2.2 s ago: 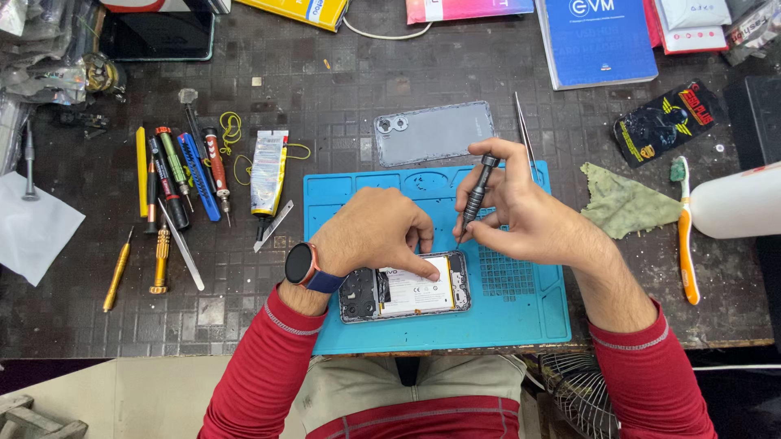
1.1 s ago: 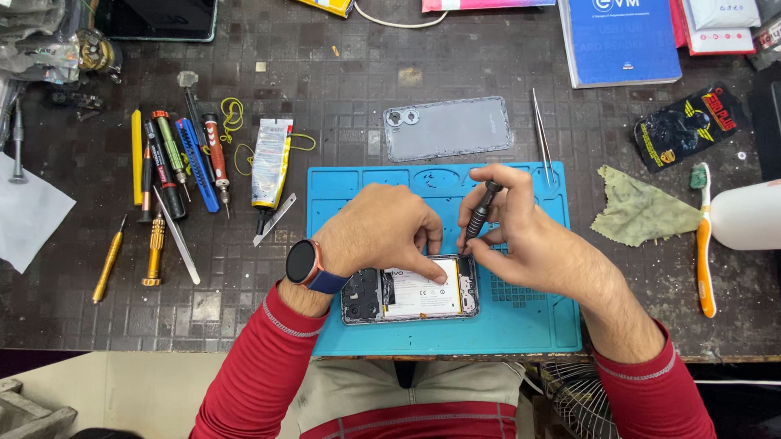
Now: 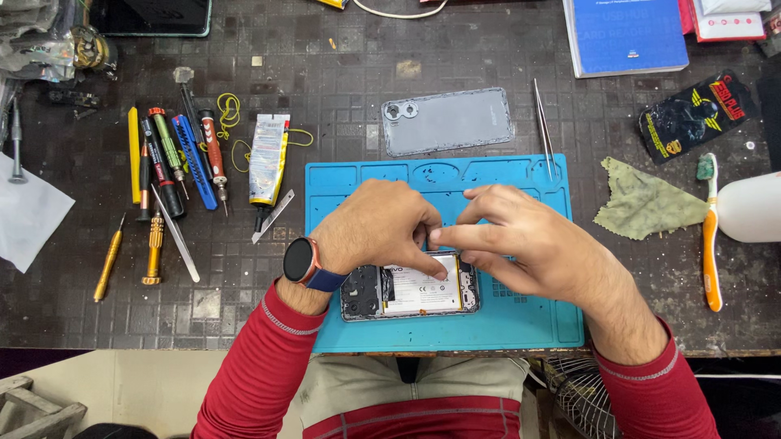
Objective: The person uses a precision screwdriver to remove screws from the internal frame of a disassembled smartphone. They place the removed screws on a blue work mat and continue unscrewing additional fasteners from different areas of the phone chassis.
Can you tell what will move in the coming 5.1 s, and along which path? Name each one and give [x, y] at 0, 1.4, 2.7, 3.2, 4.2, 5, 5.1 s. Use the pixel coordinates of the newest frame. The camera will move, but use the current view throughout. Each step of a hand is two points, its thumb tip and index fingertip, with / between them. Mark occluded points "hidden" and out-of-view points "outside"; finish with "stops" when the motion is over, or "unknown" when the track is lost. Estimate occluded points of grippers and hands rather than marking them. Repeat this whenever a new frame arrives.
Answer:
dark gray precision screwdriver: hidden [468, 248] [458, 258] [470, 237] [496, 195] [439, 191] [438, 189]
left hand: [440, 281]/[420, 247] [439, 282]/[425, 249] [444, 187]/[429, 189] [446, 179]/[430, 185] [422, 151]/[405, 159] [420, 140]/[419, 144] [418, 137]/[419, 141]
right hand: [469, 261]/[446, 238] [487, 269]/[448, 229] [452, 270]/[425, 203] [412, 299]/[364, 242] [478, 191]/[480, 173] [444, 195]/[427, 168] [443, 194]/[428, 169]

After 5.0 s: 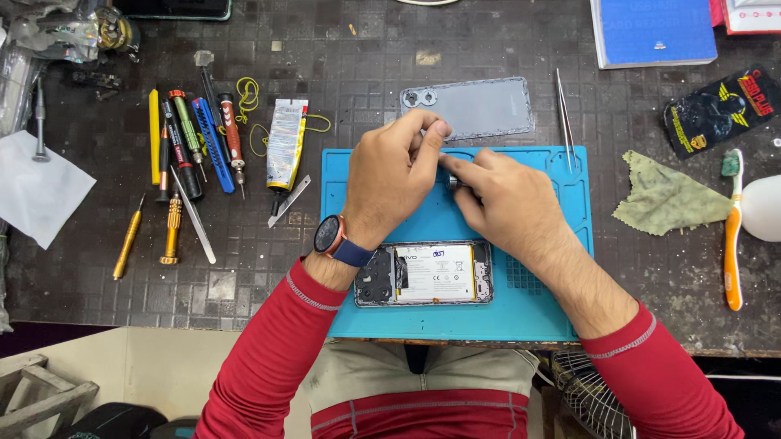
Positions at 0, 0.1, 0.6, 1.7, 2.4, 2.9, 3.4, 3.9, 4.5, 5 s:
dark gray precision screwdriver: [456, 182] [456, 180] [465, 159] [458, 183] [465, 189] [476, 185] [508, 163] [529, 172] [530, 199] [539, 199]
left hand: [441, 129]/[439, 133] [439, 125]/[438, 130] [452, 142]/[448, 139] [444, 134]/[436, 134] [442, 135]/[434, 136] [442, 135]/[434, 139] [458, 149]/[459, 156] [473, 172]/[479, 173] [471, 187]/[479, 190] [471, 180]/[482, 186]
right hand: [462, 186]/[446, 157] [461, 185]/[446, 159] [451, 161]/[455, 146] [451, 191]/[460, 173] [456, 195]/[468, 188] [463, 191]/[475, 187] [476, 182]/[485, 158] [487, 180]/[503, 165] [482, 201]/[496, 184] [494, 186]/[497, 172]

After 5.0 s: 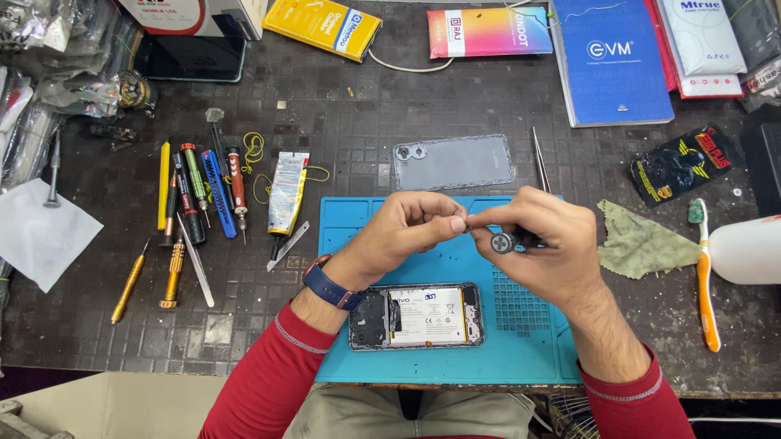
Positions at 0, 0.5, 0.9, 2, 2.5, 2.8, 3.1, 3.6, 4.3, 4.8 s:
dark gray precision screwdriver: [517, 240] [520, 240] [508, 240] [545, 199] [534, 193] [532, 193] [533, 193] [528, 196] [567, 221] [537, 300]
left hand: [457, 224]/[468, 229] [463, 229]/[471, 226] [460, 231]/[465, 229] [451, 209]/[446, 234] [452, 205]/[450, 231] [454, 206]/[452, 233] [456, 206]/[454, 233] [455, 207]/[457, 230] [441, 192]/[466, 230] [460, 202]/[474, 235]
right hand: [478, 229]/[480, 217] [480, 232]/[484, 220] [478, 233]/[487, 224] [532, 211]/[555, 185] [513, 199]/[577, 152] [513, 199]/[571, 153] [512, 199]/[570, 156] [492, 210]/[568, 153] [535, 227]/[624, 178] [515, 306]/[571, 268]

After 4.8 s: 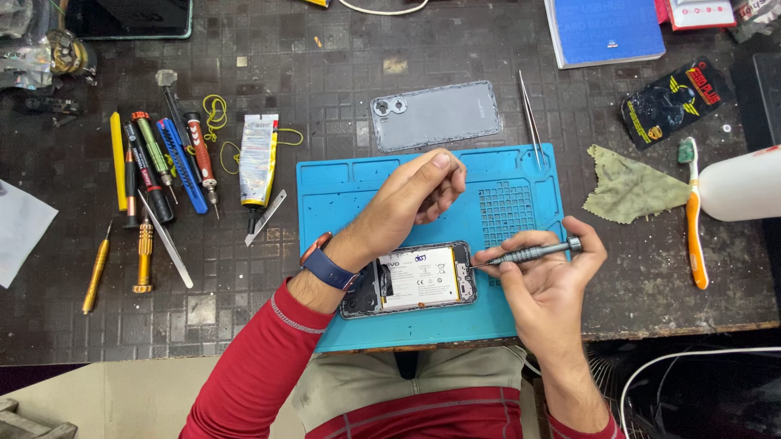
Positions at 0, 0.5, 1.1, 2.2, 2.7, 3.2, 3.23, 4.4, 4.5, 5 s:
dark gray precision screwdriver: [526, 255] [525, 249] [526, 248] [518, 263] [484, 258] [520, 263] [524, 261] [510, 244] [511, 246] [503, 249]
left hand: [440, 156]/[458, 191] [441, 157]/[459, 192] [439, 157]/[458, 193] [436, 155]/[458, 194] [426, 148]/[453, 186] [410, 140]/[443, 180] [411, 140]/[443, 180] [417, 141]/[446, 180] stops
right hand: [504, 262]/[561, 219] [504, 254]/[557, 212] [504, 254]/[558, 212] [492, 265]/[544, 236] [505, 299]/[485, 232] [481, 275]/[459, 238] [483, 275]/[462, 237] [487, 257]/[540, 206] [486, 257]/[538, 207] [484, 259]/[528, 213]

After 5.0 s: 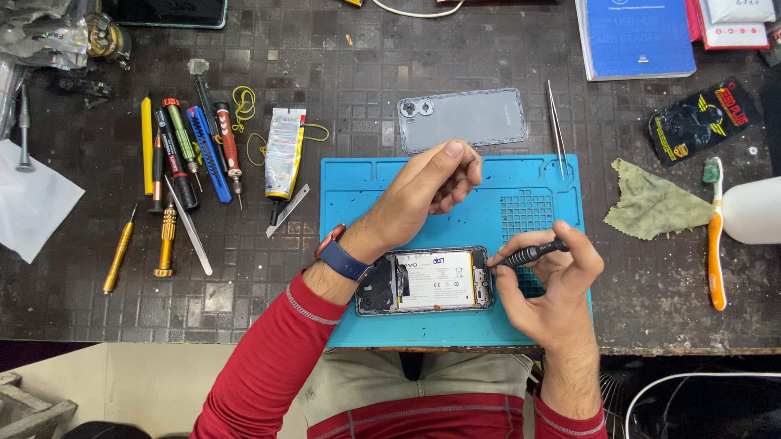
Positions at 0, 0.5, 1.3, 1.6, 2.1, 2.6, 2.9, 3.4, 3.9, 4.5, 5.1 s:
dark gray precision screwdriver: [526, 256] [516, 266] [519, 270] [519, 269] [518, 271] [524, 261] [525, 264] [546, 260] [581, 249] [608, 125] [567, 179]
left hand: [451, 144]/[474, 184] [449, 140]/[474, 181] [444, 136]/[469, 176] [481, 188]/[467, 203] [455, 181]/[440, 187] [434, 194]/[428, 188] [435, 198]/[426, 192] [449, 176]/[434, 182] [455, 184]/[456, 189] [480, 202]/[471, 197] [471, 175]/[468, 204]
right hand: [504, 265]/[556, 223] [545, 307]/[533, 252] [498, 276]/[534, 247] [498, 272]/[533, 242] [516, 271]/[537, 251] [519, 266]/[551, 234] [520, 270]/[551, 237] [541, 265]/[590, 233] [579, 251]/[649, 213] [611, 129]/[668, 71] [533, 189]/[627, 141]

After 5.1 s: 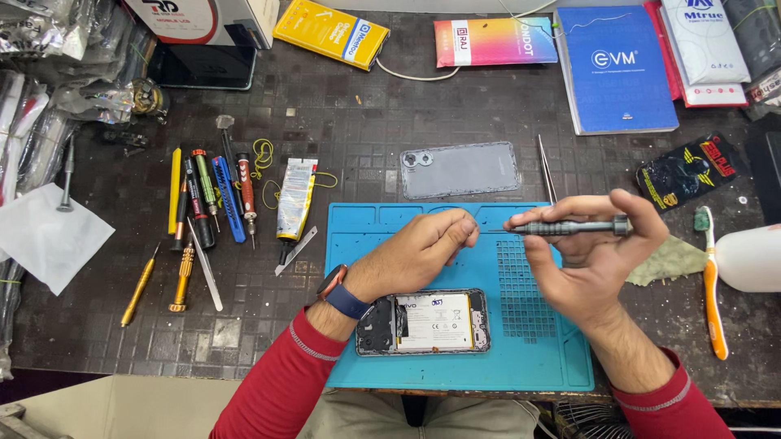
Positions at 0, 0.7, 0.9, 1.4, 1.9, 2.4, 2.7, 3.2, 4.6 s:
dark gray precision screwdriver: [558, 228] [543, 239] [542, 238] [546, 245] [497, 270] [496, 270] [507, 252] [509, 244] [504, 252]
left hand: [471, 222]/[470, 249] [475, 228]/[477, 250] [473, 230]/[476, 253] [472, 227]/[486, 250] [471, 221]/[483, 245] stops
right hand: [528, 235]/[607, 195] [514, 246]/[579, 216] [512, 246]/[574, 219] [516, 254]/[588, 204] [487, 295]/[484, 240] [486, 293]/[481, 244] [487, 275]/[505, 214] [487, 250]/[506, 208] [482, 268]/[508, 222]

